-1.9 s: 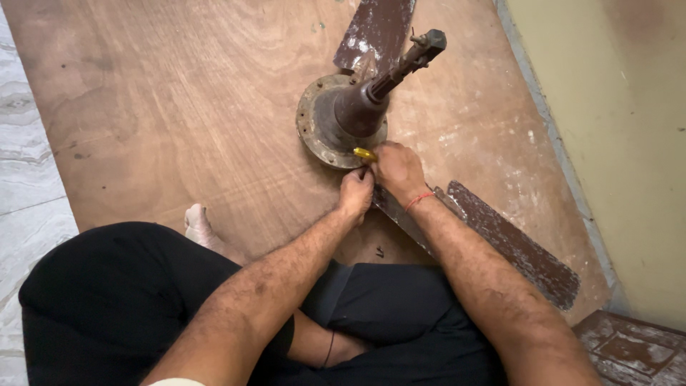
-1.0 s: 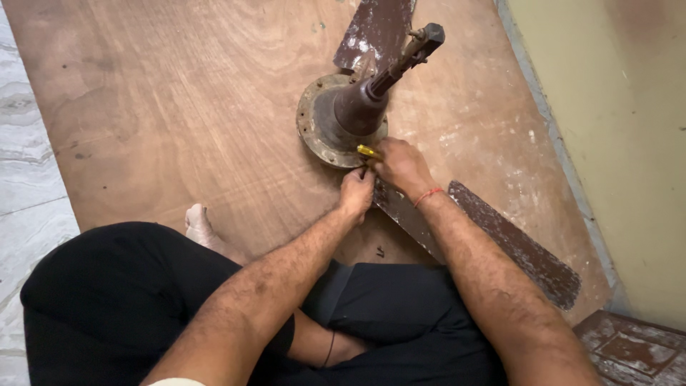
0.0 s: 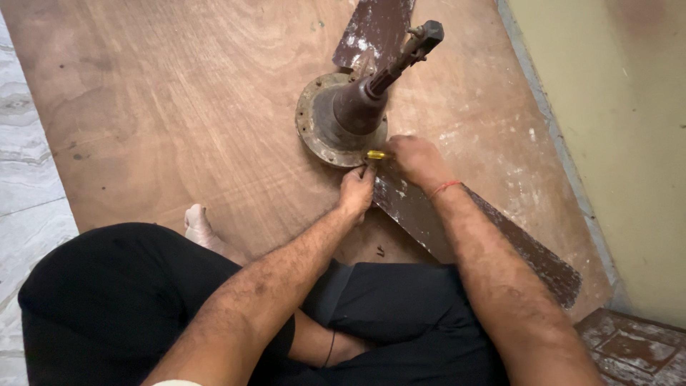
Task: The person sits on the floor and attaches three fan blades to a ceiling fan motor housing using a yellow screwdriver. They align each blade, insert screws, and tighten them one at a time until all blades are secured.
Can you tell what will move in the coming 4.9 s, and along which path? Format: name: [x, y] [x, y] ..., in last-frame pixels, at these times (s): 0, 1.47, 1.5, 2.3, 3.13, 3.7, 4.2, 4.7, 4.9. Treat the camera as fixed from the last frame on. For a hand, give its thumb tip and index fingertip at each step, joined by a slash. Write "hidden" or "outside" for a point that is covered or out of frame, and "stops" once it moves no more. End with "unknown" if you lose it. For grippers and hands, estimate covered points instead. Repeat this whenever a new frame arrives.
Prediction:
right hand: [390, 161]/[379, 150] [386, 163]/[380, 155] [386, 163]/[380, 155] [380, 166]/[376, 156] [385, 167]/[379, 154] [383, 160]/[377, 153] [374, 157]/[376, 152] [381, 163]/[376, 153] [380, 166]/[372, 155]

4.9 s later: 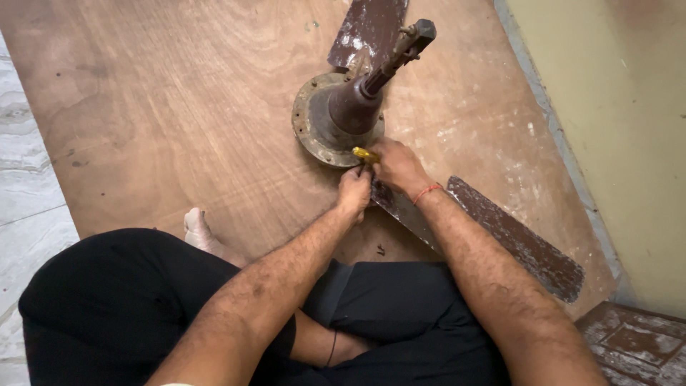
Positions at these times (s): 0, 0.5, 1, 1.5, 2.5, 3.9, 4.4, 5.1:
yellow screwdriver: [366, 154] [367, 152] [364, 151] [362, 152] [363, 146] [367, 147] [365, 150] [383, 128]
right hand: [378, 163]/[370, 153] [380, 161]/[370, 150] [377, 160]/[371, 156] [371, 161]/[373, 157] [365, 156]/[373, 153] [372, 158]/[373, 146] [368, 160]/[374, 151] [380, 139]/[387, 137]

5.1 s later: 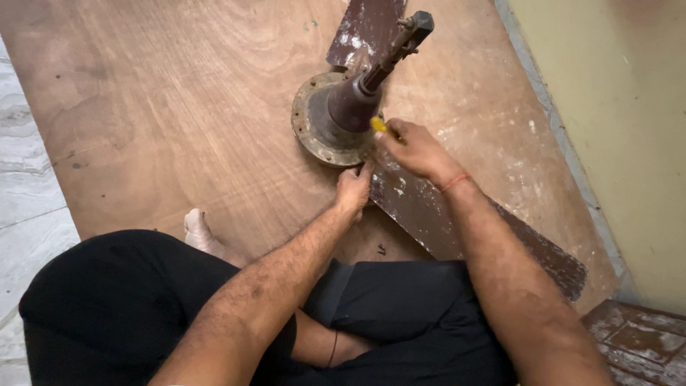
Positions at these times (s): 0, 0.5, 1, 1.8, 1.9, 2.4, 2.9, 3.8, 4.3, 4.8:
yellow screwdriver: [382, 128] [397, 139] [390, 139] [383, 143] [382, 143] [381, 148] [381, 148] [379, 148] [397, 140] [394, 141]
right hand: [379, 138]/[386, 137] [396, 146]/[396, 134] [394, 147]/[390, 134] [380, 141]/[398, 137] [379, 140]/[396, 133] [382, 140]/[395, 132] [383, 142]/[404, 138] [384, 145]/[401, 141] [403, 141]/[409, 137] [398, 141]/[407, 136]

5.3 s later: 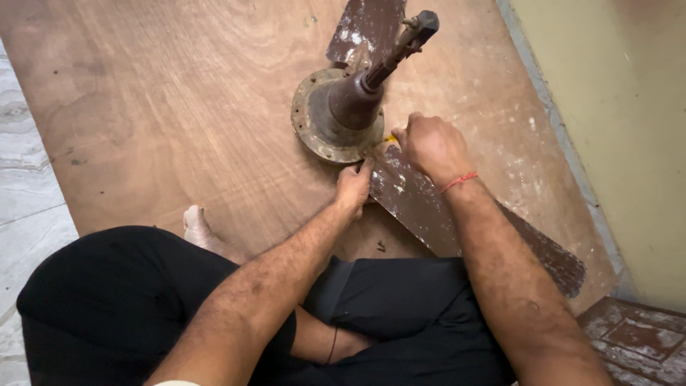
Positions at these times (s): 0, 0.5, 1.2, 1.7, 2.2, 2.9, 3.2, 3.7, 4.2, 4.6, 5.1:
yellow screwdriver: [391, 138] [398, 134] [395, 133] [407, 134] [430, 132] [417, 162] [418, 164] [424, 140] [428, 123] [428, 119] [395, 191]
left hand: [370, 158]/[375, 165] [371, 158]/[375, 168] [370, 157]/[377, 169] [370, 157]/[377, 169] [369, 159]/[345, 167] [286, 84]/[282, 94] [292, 95]/[291, 105] [283, 105]/[282, 115] [287, 112]/[287, 119] [294, 127]/[290, 131] [343, 164]/[337, 174]
right hand: [396, 136]/[413, 132] [394, 138]/[410, 122] [398, 135]/[408, 128] [403, 136]/[420, 133] [429, 129]/[431, 131] [413, 174]/[422, 183] [419, 176]/[424, 189] [424, 149]/[432, 154] [429, 131]/[432, 127] [422, 129]/[431, 127] [402, 212]/[405, 195]

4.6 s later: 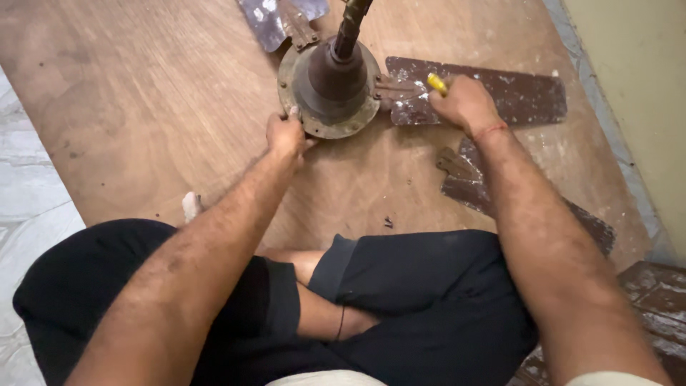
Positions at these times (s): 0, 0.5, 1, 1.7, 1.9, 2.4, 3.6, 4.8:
yellow screwdriver: [437, 84] [406, 166] [405, 157] [405, 152] [401, 151] [370, 117] [364, 100] [353, 113]
small dark screws: [388, 223] [388, 223] hidden hidden hidden hidden [344, 121] [339, 127]
left hand: [296, 106]/[292, 111] [349, 141]/[345, 153] [391, 233]/[396, 218] [363, 163]/[361, 162] [361, 164]/[363, 164] [345, 127]/[346, 129] [338, 114]/[336, 109] [337, 123]/[336, 113]
right hand: [431, 96]/[441, 92] [415, 187]/[417, 168] [420, 158]/[421, 159] [417, 156]/[421, 157] [415, 156]/[418, 155] [362, 138]/[359, 137] [348, 116]/[346, 114] [346, 132]/[349, 118]

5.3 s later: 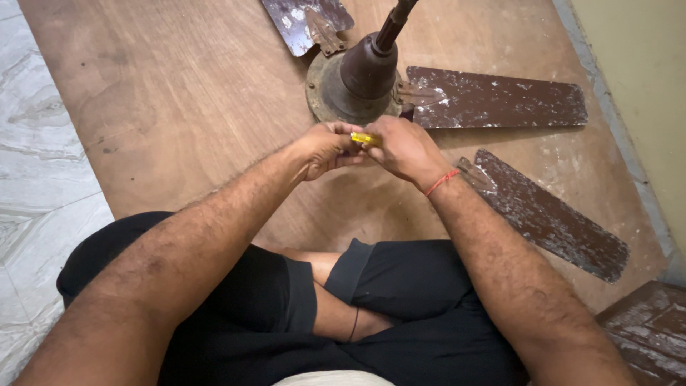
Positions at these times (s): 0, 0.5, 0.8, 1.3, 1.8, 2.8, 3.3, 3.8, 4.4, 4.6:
yellow screwdriver: [364, 138] [371, 128] [376, 123] [378, 117] [373, 119] [391, 103] [391, 102] [396, 96] [395, 98] [400, 94]
small dark screws: [361, 135] [361, 136] [361, 137] [351, 142] [349, 143] [354, 137] [353, 139] [356, 138] [355, 143] [353, 136]
left hand: [358, 139]/[359, 132] [360, 132]/[367, 137] [360, 128]/[367, 133] [359, 125]/[367, 128] [358, 124]/[367, 127] [361, 111]/[367, 118] [361, 111]/[368, 117] [363, 112]/[369, 118] [362, 115]/[368, 121] [359, 106]/[368, 111]
right hand: [367, 153]/[365, 136] [377, 140]/[368, 128] [367, 137]/[369, 127] [369, 129]/[368, 121] [374, 131]/[367, 115] [373, 113]/[369, 109] [372, 113]/[368, 107] [375, 109]/[369, 105] [373, 114]/[370, 112] [375, 106]/[373, 100]

